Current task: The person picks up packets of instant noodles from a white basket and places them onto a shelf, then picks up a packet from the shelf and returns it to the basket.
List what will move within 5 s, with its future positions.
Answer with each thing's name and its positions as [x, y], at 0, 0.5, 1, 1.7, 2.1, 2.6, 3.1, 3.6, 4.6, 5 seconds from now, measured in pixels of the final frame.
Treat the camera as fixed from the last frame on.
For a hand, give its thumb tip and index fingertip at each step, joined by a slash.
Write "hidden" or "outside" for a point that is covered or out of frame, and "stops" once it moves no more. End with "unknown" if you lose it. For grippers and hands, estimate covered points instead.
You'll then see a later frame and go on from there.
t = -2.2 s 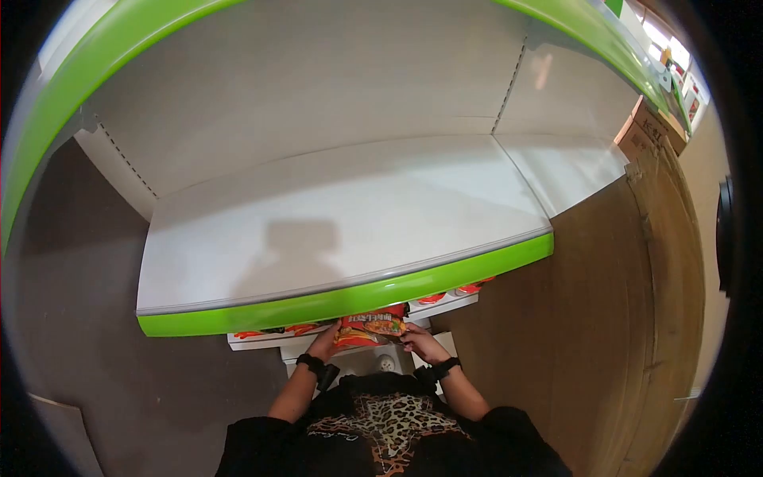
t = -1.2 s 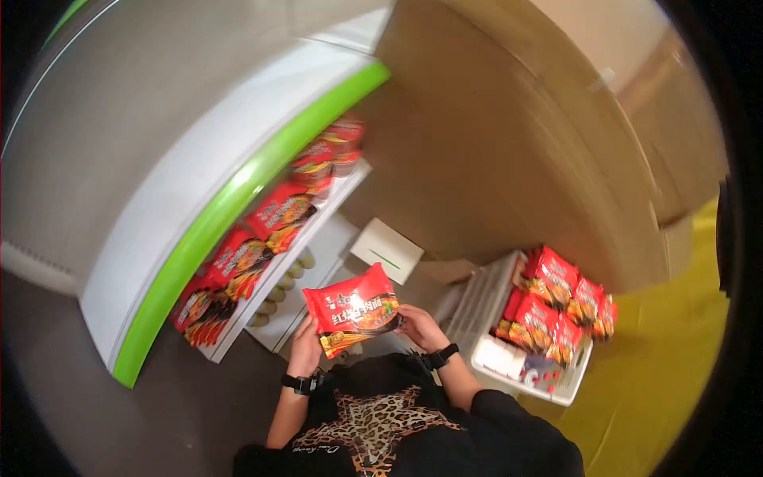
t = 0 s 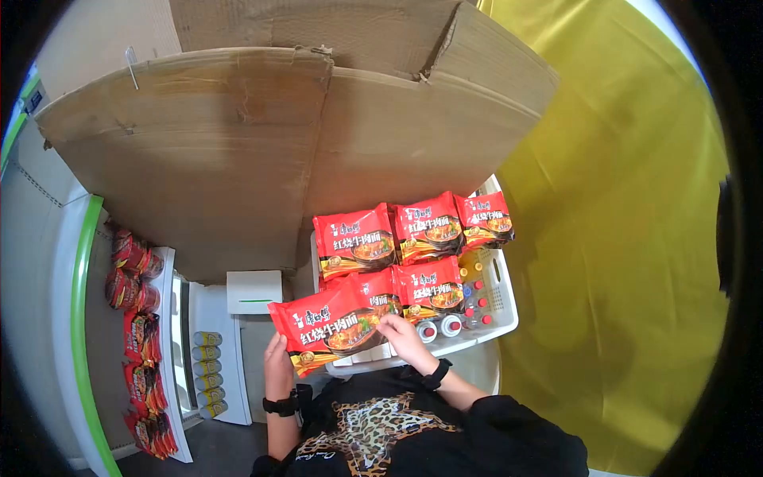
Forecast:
red instant noodle packet: [333, 324] [311, 371] [337, 409] [391, 397] [459, 371] [503, 350] [511, 312] [505, 215] [489, 215] [489, 215]
left hand: [282, 336]/[290, 323] [266, 387]/[274, 374] [293, 412]/[302, 402] [352, 399]/[361, 390] [427, 376]/[431, 365] [482, 354]/[482, 347] [492, 315]/[492, 310] [487, 220]/[482, 212] [477, 232]/[462, 216] [452, 310]/[443, 293]
right hand: [379, 325]/[380, 328] [366, 364]/[363, 366] [385, 416]/[385, 418] [433, 406]/[431, 409] [494, 377]/[492, 379] [530, 355]/[526, 358] [536, 321]/[532, 320] [533, 234]/[530, 230] [530, 257]/[526, 250] [547, 329]/[543, 327]

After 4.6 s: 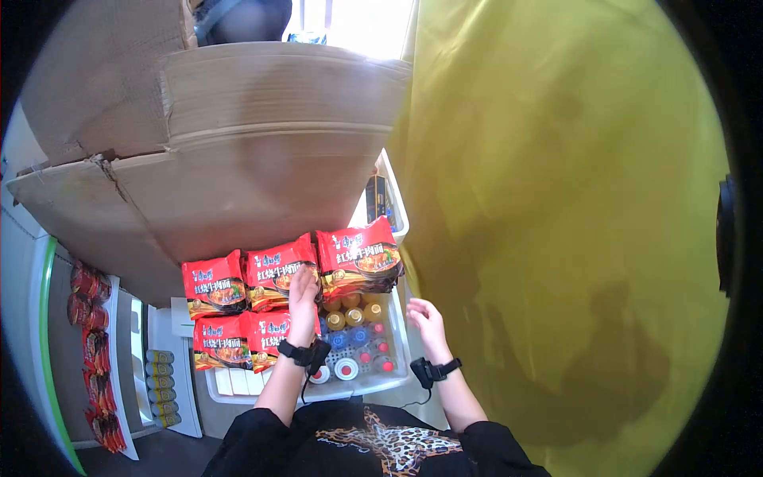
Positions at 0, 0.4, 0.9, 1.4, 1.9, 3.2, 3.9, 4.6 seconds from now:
left hand: [313, 286]/[303, 265] [262, 371]/[259, 352] [233, 423]/[228, 409] [168, 457]/[164, 448] [139, 475]/[137, 469] outside/[120, 475] [107, 457]/[108, 454] [105, 445]/[110, 444]
right hand: [413, 311]/[413, 300] [444, 394]/[440, 390] [384, 415]/[377, 411] [283, 429]/[291, 439] [200, 430]/[206, 436] [108, 401]/[113, 405] [93, 405]/[97, 409] [102, 421]/[104, 420]

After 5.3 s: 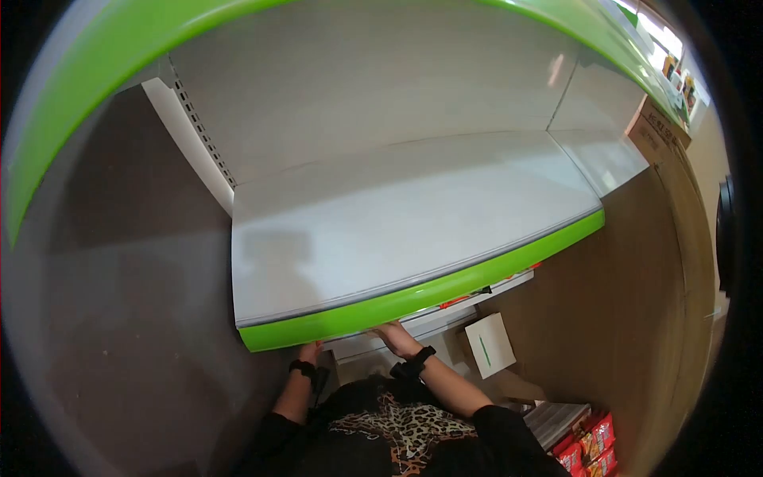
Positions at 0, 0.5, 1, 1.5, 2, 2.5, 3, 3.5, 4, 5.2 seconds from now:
red instant noodle packet: hidden [345, 335] [399, 334] [453, 376] [497, 461] outside outside outside outside [608, 464]
left hand: [313, 328]/[318, 330] [307, 326]/[312, 331] [366, 332]/[371, 322] [433, 355]/[441, 350] [495, 439]/[501, 434] outside outside [567, 470]/[567, 468] [577, 470]/[577, 468] [604, 459]/[607, 456]
right hand: [371, 321]/[364, 317] [387, 327]/[377, 321] [439, 331]/[424, 329] [487, 385]/[473, 380] outside/[508, 472] outside outside outside outside outside

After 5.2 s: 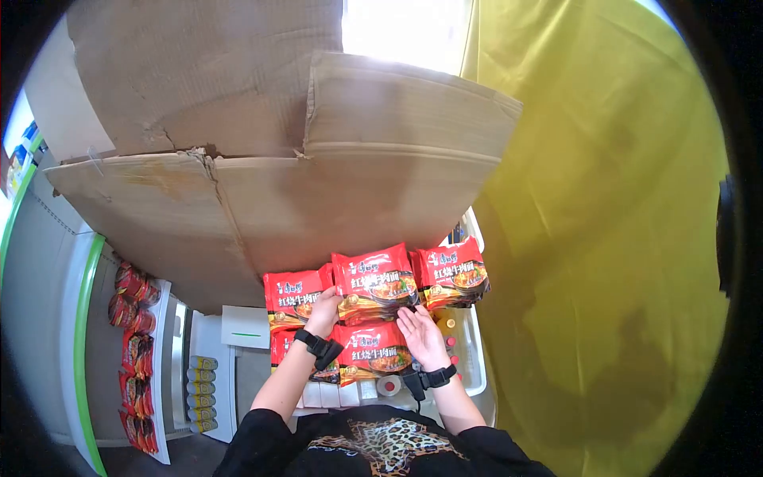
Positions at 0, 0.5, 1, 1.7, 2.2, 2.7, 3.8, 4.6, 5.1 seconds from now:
left hand: [341, 297]/[348, 287] [346, 296]/[353, 285] [318, 323]/[321, 309] [252, 385]/[256, 375] [187, 450]/[189, 442] unknown
right hand: [419, 314]/[416, 305] [419, 319]/[416, 307] [417, 340]/[410, 334] [341, 382]/[337, 392] [248, 427]/[250, 434] [192, 430]/[195, 437] [129, 417]/[132, 421] [132, 413]/[133, 414] [144, 423]/[146, 424]

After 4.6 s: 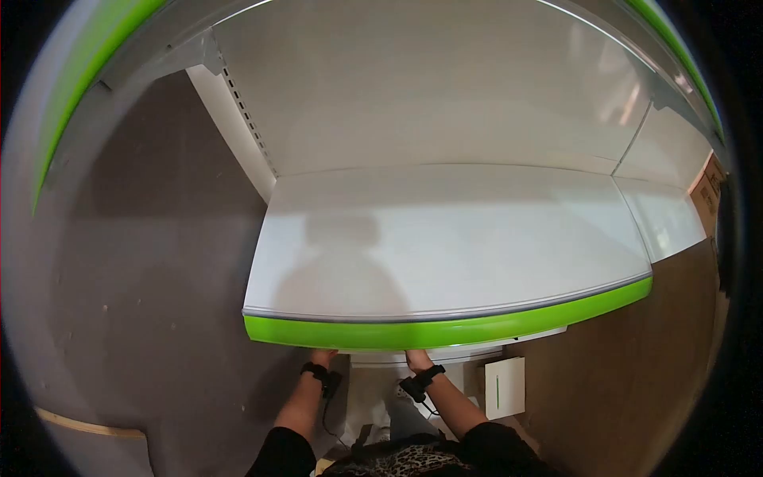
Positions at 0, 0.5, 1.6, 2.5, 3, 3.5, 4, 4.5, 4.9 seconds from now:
red instant noodle packet: [366, 349] [367, 368] outside outside outside stops
left hand: [330, 336]/[333, 336] [336, 386]/[341, 372] outside outside outside outside outside outside [335, 476]/[340, 470]
right hand: [400, 331]/[396, 326] [409, 383]/[405, 382] outside unknown

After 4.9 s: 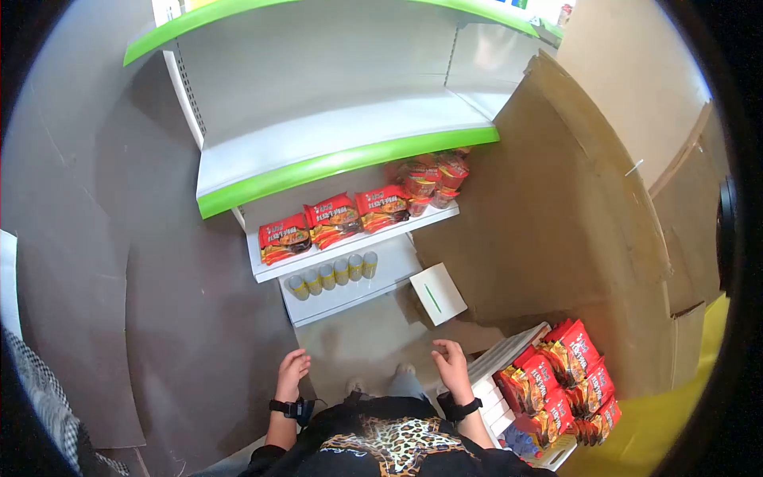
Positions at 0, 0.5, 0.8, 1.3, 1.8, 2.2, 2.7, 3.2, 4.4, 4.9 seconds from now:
red instant noodle packet: [333, 218] [333, 218] [333, 218] [336, 230] [340, 242] [348, 268] [365, 289] [440, 338] [563, 417] [551, 418]
left hand: [302, 357]/[304, 351] [284, 350]/[286, 345] [288, 311]/[290, 308] [315, 230]/[314, 232] [309, 243]/[312, 246] [318, 279]/[323, 274] [330, 313]/[337, 296] [400, 345]/[411, 331] [548, 413]/[554, 402] [544, 407]/[546, 402]
right hand: [435, 354]/[437, 344] [398, 316]/[398, 307] [383, 276]/[382, 269] [359, 229]/[360, 222] [364, 236]/[364, 231] [381, 269]/[370, 263] [406, 308]/[394, 292] [471, 358]/[467, 358] [566, 438]/[566, 436] [564, 436]/[564, 434]

